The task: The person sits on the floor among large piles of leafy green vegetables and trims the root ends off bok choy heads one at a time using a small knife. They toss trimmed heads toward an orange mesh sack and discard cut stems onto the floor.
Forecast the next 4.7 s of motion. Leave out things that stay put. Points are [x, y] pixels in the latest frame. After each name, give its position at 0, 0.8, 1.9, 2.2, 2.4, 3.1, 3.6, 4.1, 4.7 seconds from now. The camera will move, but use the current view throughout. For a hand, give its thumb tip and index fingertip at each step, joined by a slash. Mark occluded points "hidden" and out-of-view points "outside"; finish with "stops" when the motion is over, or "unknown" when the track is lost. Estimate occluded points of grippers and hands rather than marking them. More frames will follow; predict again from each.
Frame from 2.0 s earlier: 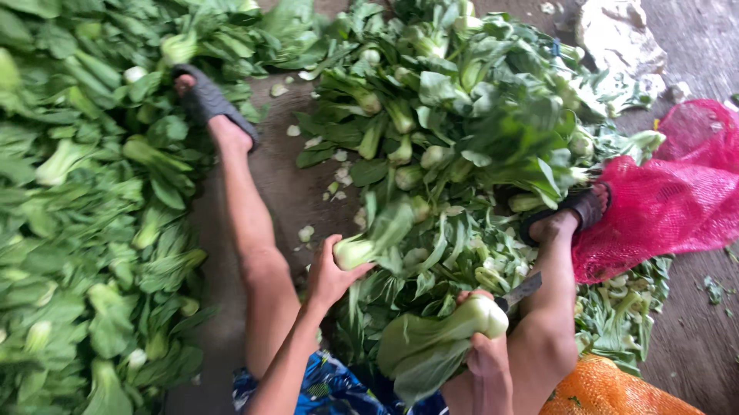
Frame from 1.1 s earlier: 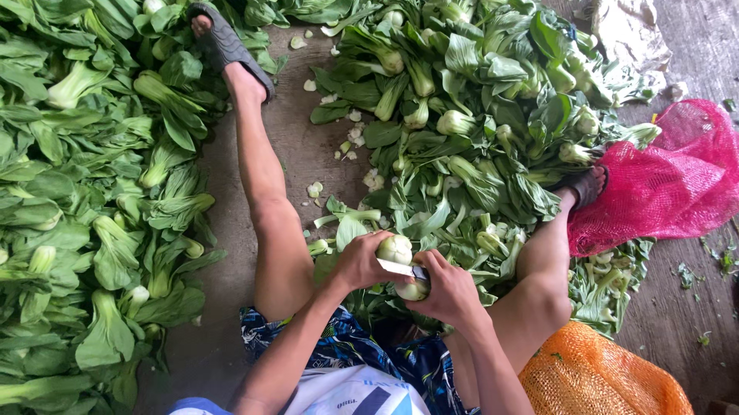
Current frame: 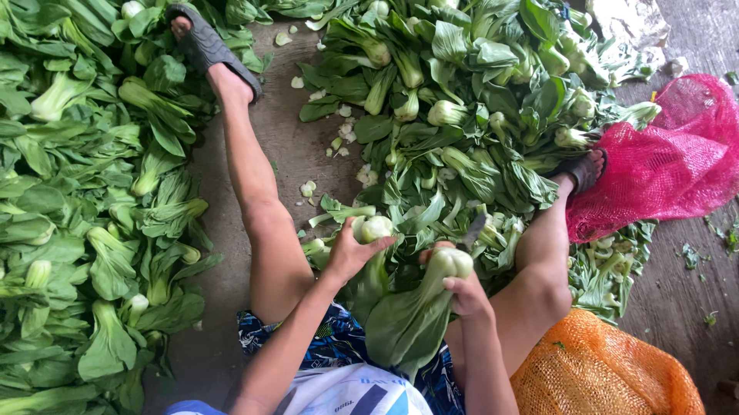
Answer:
small knife: [472, 233] hidden [476, 245] [469, 198] [445, 185] [439, 206] [443, 264] [424, 277] [395, 298]
large bok choy head: [423, 305] [473, 287] hidden hidden hidden hidden hidden hidden hidden
small bok choy head: [373, 242] [459, 244] hidden hidden hidden hidden hidden hidden hidden
bok choy head: hidden hidden hidden hidden hidden hidden [418, 252] [389, 276] [388, 287]
left hand: [388, 241]/[370, 221] [381, 207]/[368, 212] outside [297, 181]/[303, 183] [360, 270]/[368, 278] [371, 269]/[374, 273] [400, 288]/[398, 246] [409, 286]/[399, 257] [404, 311]/[400, 295]
right hand: [446, 281]/[436, 246] [488, 279]/[477, 266] [465, 235]/[460, 232] [448, 193]/[449, 192] [429, 186]/[433, 188] [420, 209]/[431, 199] [420, 266]/[422, 263] [448, 282]/[435, 286] [418, 279]/[423, 296]

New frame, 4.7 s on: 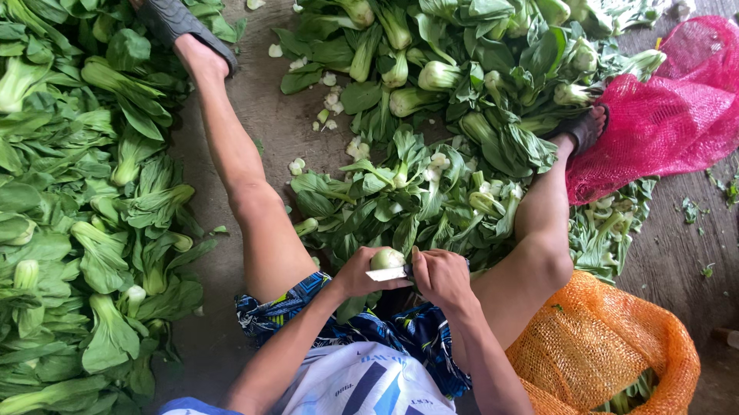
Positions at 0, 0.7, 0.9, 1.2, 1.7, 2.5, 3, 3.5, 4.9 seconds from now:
small knife: [393, 273] [428, 242] [431, 239] [480, 223] [519, 224] [503, 230] [410, 248] [395, 252] [468, 222]
bok choy head: [386, 263] [389, 259] [404, 253] [444, 243] [455, 246] [439, 258] [412, 263] [402, 268] [424, 257]
bok choy head: [402, 171] [402, 171] [402, 171] [402, 171] [399, 169] [363, 201] [391, 238] [391, 241] [416, 236]
left hand: [403, 286]/[398, 269] [391, 258]/[407, 233] [399, 245]/[407, 231] [388, 249]/[370, 220] [398, 201]/[391, 169] [328, 173]/[340, 162] [404, 260]/[392, 233] [405, 271]/[390, 236] [378, 220]/[387, 233]
right hand: [416, 253]/[421, 270] [425, 258]/[413, 257] [404, 266]/[409, 240] [444, 246]/[454, 224] [474, 247]/[477, 224] [457, 264]/[459, 236] [402, 276]/[411, 242] [396, 278]/[404, 250] [440, 250]/[428, 219]

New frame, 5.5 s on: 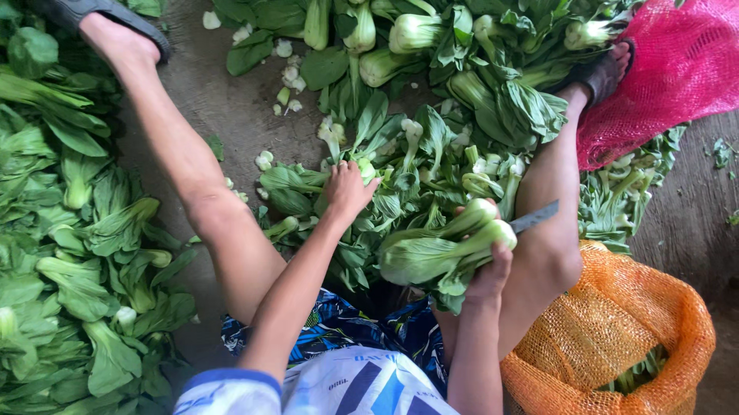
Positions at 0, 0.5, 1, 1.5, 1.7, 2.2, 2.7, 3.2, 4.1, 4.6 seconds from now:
small knife: [529, 219] [476, 229] [429, 238] [387, 246] [390, 251] [395, 254] hidden hidden hidden hidden
bok choy head: [468, 250] [425, 244] [392, 261] [380, 266] [382, 268] [382, 265] [396, 247] [429, 255] [459, 252] [457, 215]
bok choy head: [453, 228] [413, 225] [379, 243] hidden hidden hidden [385, 221] [411, 242] [439, 225] hidden
bok choy head: [361, 175] [354, 197] [348, 230] [356, 246] [360, 248] [362, 253] [357, 254] [344, 242] [357, 249] hidden
left hand: [380, 178]/[353, 165] [364, 211]/[349, 184] [359, 236]/[359, 214] [369, 248]/[363, 228] [372, 254]/[365, 228] [370, 257]/[366, 235] [371, 264]/[374, 232] [321, 212]/[355, 223] [356, 232]/[360, 219] [453, 257]/[444, 184]
right hand: [502, 244]/[487, 201] [406, 256]/[423, 211] [378, 277]/[387, 231] [369, 285]/[382, 238] [371, 285]/[383, 242] [370, 280]/[378, 245] [387, 264]/[393, 231] [427, 251]/[427, 220] [467, 246]/[442, 215] [505, 162]/[486, 136]

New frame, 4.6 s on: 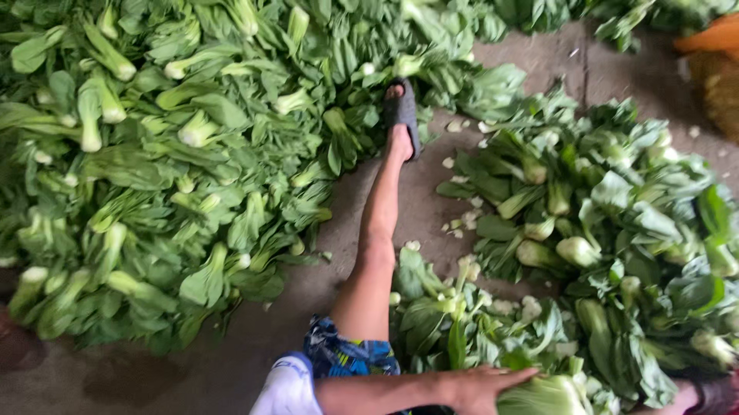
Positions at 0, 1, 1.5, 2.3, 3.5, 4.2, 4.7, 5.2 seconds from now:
small knife: hidden [478, 382] [498, 393] [544, 291] [503, 365] [516, 408] [500, 412] [460, 392]
large bok choy head: hidden hidden hidden hidden [467, 316] [479, 334] [448, 345] [457, 372]
plump bok choy head: [580, 254] [580, 254] [580, 254] [575, 259] [515, 311] [507, 331] [500, 352] [500, 352]
left hand: outside/[534, 371] [233, 158]/[261, 146] [472, 243]/[472, 249] [563, 268]/[541, 253] [445, 351]/[440, 351] [454, 349]/[444, 316] [455, 375]/[455, 326] [456, 410]/[470, 375]
right hand: [622, 381]/[606, 353] [479, 365]/[468, 356] [483, 373]/[477, 363] [572, 294]/[558, 273] [486, 355]/[480, 350] [496, 380]/[484, 373] [513, 410]/[488, 411] [492, 397]/outside

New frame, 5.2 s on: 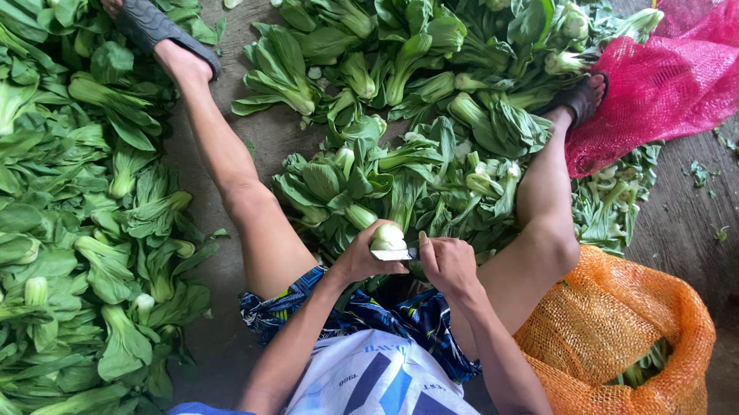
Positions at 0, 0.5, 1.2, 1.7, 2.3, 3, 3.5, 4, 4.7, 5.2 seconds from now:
small knife: [400, 254] [415, 250] [482, 236] [543, 223] [524, 241] [415, 241] [423, 238] [425, 233] hidden hidden
large bok choy head: [388, 241] [393, 252] [449, 256] [474, 265] [482, 266] [424, 260] [416, 254] [424, 241] [450, 259] [469, 200]
plump bok choy head: [403, 204] [403, 204] [403, 204] [410, 192] [415, 212] [393, 228] [386, 227] [387, 239] [425, 236] hidden
left hand: [403, 269]/[400, 233] [406, 276]/[405, 252] [373, 212]/[378, 222] [396, 225]/[418, 213] [418, 240]/[402, 191] [414, 252]/[394, 209] [407, 250]/[386, 211] [404, 272]/[396, 228] [400, 193]/[407, 188] [439, 233]/[445, 201]
right hand: [423, 238]/[431, 260] [431, 234]/[437, 257] [471, 246]/[463, 218] [533, 276]/[503, 232] [470, 290]/[483, 238] [414, 275]/[427, 236] [406, 265]/[421, 229] [416, 258]/[431, 221] [499, 196]/[495, 169] [548, 94]/[546, 78]

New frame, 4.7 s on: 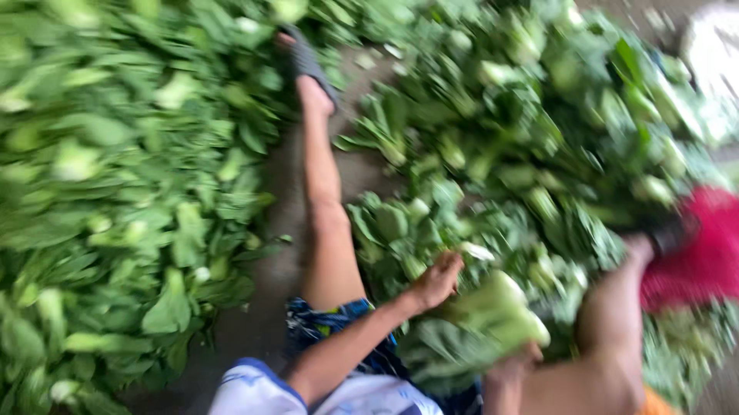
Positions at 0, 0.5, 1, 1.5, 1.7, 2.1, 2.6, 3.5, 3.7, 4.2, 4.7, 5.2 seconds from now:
small knife: hidden hidden [527, 300] [451, 321] [463, 316] [480, 329] [461, 305] [443, 312] [446, 313] [482, 304] [589, 332] [593, 329]
large bok choy head: [491, 340] [522, 289] hidden hidden hidden hidden hidden hidden hidden hidden hidden hidden
bok choy head: [408, 259] [408, 259] [408, 259] [408, 259] [408, 259] [416, 269] [440, 284] [443, 295] [443, 303] [441, 305] [509, 332] [515, 333]
left hand: [458, 258]/[464, 256] [490, 309]/[499, 281] [420, 265]/[427, 262] [277, 60]/[286, 32] [412, 228]/[428, 214] [409, 283]/[426, 263] [451, 312]/[441, 265] [444, 318]/[441, 283] [449, 326]/[444, 292] [449, 324]/[445, 288] [421, 276]/[423, 284] [381, 256]/[385, 243]
right hand: [561, 294]/[560, 267] [632, 214]/[632, 199] [527, 284]/[517, 285] [455, 308]/[450, 310] [457, 310]/[452, 311] [470, 327]/[465, 324] [475, 312]/[467, 325] [470, 314]/[461, 329] [474, 317]/[462, 331] [495, 302]/[467, 315] [551, 341]/[550, 320] [571, 345]/[557, 318]

